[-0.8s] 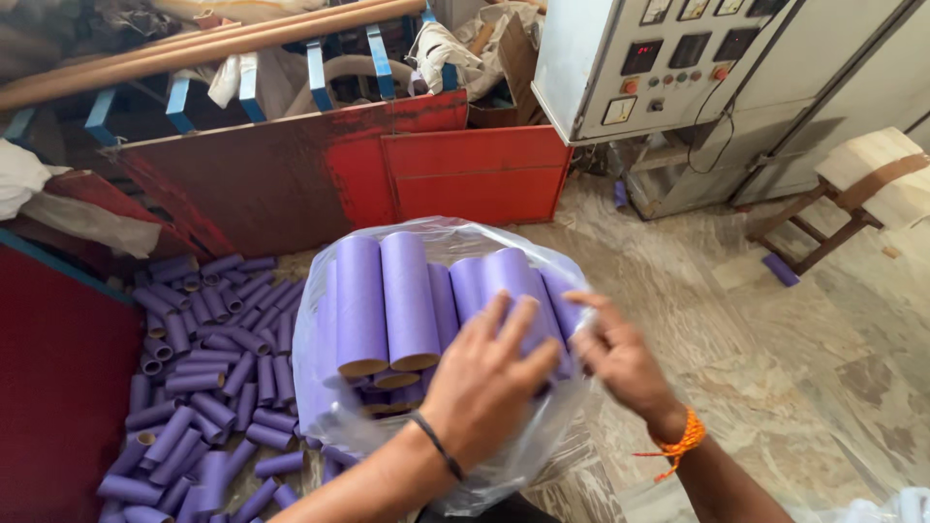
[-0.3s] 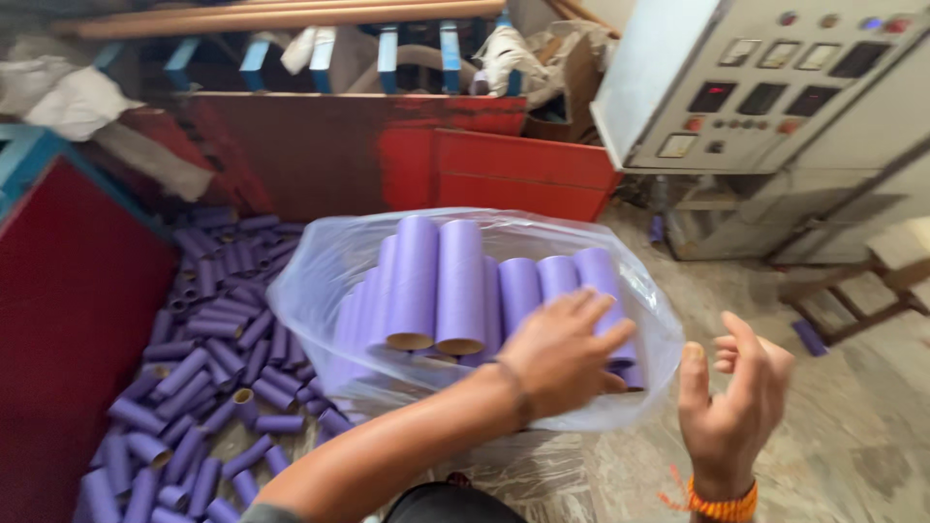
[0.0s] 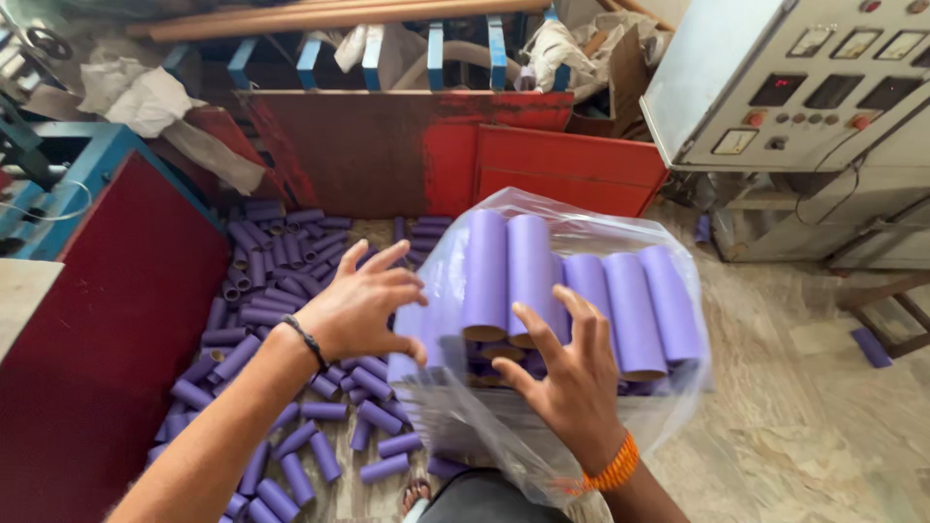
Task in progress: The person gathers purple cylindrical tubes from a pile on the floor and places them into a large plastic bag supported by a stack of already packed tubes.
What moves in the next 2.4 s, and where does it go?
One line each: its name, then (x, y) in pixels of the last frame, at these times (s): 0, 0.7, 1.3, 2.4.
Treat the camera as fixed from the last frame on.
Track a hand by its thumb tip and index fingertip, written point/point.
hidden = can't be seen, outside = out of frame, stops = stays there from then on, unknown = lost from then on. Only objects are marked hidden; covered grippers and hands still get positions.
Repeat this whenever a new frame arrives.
large clear plastic bag: (552, 349) (522, 365) (534, 368) (567, 337)
pair of purple tubes: (509, 278) (502, 327) (466, 302) (466, 302)
left hand: (423, 364)/(433, 299) (402, 354)/(401, 351) (393, 347)/(398, 351) (356, 298)/(371, 279)
right hand: (500, 365)/(524, 306) (509, 377)/(490, 338) (445, 372)/(420, 366) (776, 281)/(759, 270)

